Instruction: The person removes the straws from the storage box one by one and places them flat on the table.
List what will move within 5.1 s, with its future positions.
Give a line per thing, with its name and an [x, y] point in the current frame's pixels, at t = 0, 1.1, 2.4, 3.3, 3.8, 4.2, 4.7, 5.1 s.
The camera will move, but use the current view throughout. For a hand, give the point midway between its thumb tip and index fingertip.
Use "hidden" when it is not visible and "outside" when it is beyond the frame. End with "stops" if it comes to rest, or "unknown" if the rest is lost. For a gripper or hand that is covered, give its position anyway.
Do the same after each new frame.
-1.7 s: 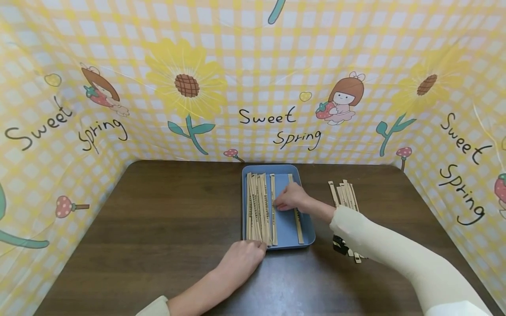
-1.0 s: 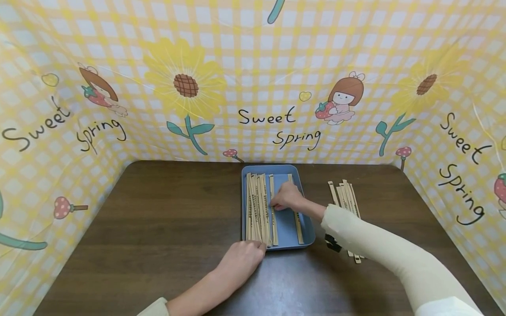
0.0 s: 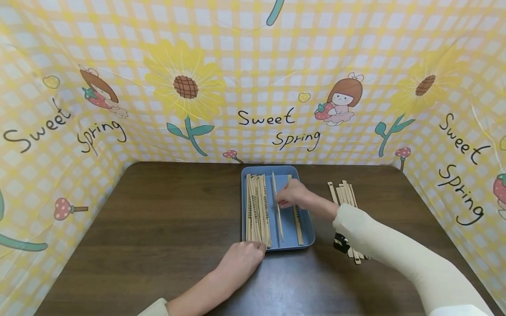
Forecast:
paper-wrapped straw: [277, 207] [315, 207] [345, 218] [347, 219] hidden hidden hidden hidden
right hand: [269, 200] [304, 198] [331, 213] [331, 215] [316, 203] [299, 203] [288, 202] [285, 207]

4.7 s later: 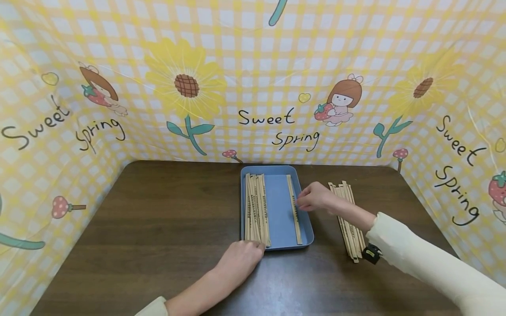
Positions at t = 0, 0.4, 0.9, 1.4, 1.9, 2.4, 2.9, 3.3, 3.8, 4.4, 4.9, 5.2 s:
paper-wrapped straw: [294, 210] [294, 209] [293, 209] [284, 208] [278, 210] [278, 210] [278, 207] [289, 202] [312, 202] [335, 212] [344, 218] [344, 218]
right hand: [287, 201] [285, 206] [287, 201] [279, 203] [268, 207] [269, 207] [270, 203] [280, 198] [302, 196] [326, 208] [334, 212] [333, 214]

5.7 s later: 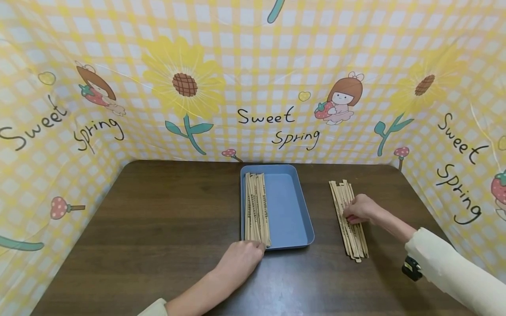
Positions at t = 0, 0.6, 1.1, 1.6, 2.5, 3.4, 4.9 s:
right hand: [334, 214] [333, 214] [319, 201] [300, 195] [269, 201] [261, 206] [262, 208]

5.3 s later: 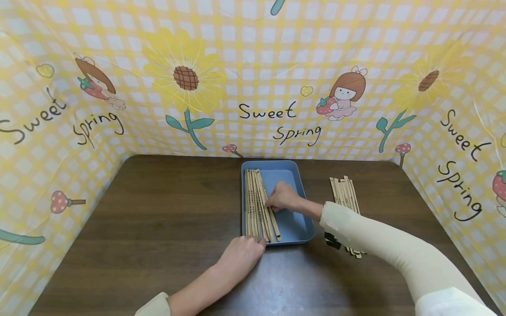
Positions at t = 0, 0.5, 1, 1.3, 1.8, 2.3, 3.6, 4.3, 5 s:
paper-wrapped straw: [268, 205] [277, 201] [291, 199] [306, 200] [328, 205] [336, 212] stops
right hand: [262, 205] [271, 201] [286, 199] [298, 199] [319, 204] [327, 209] [324, 204] [297, 187] [269, 197]

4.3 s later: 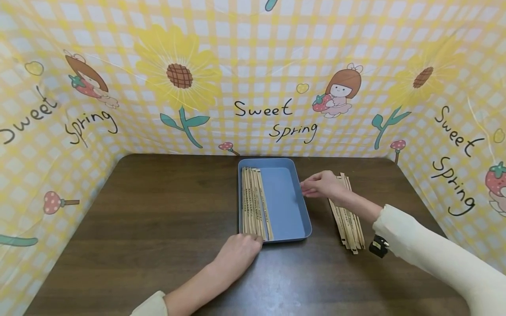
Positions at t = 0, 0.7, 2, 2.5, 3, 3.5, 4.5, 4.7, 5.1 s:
paper-wrapped straw: [265, 205] [265, 205] [264, 205] [262, 204] [267, 204] [274, 201] [315, 196] [323, 198] [332, 203]
right hand: [293, 185] [265, 195] [256, 207] [255, 207] [259, 205] [266, 202] [305, 196] [313, 197] [321, 202]

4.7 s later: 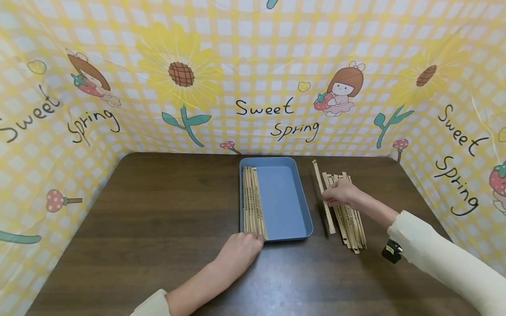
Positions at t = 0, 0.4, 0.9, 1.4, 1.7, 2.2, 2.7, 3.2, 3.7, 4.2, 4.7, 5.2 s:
paper-wrapped straw: [324, 197] [334, 202] [338, 206] [340, 208] [341, 208] [341, 209] hidden hidden hidden hidden hidden hidden
right hand: [314, 197] [323, 202] [328, 206] [328, 206] [329, 206] [330, 205] [323, 197] [301, 209] [291, 222] [291, 230] stops

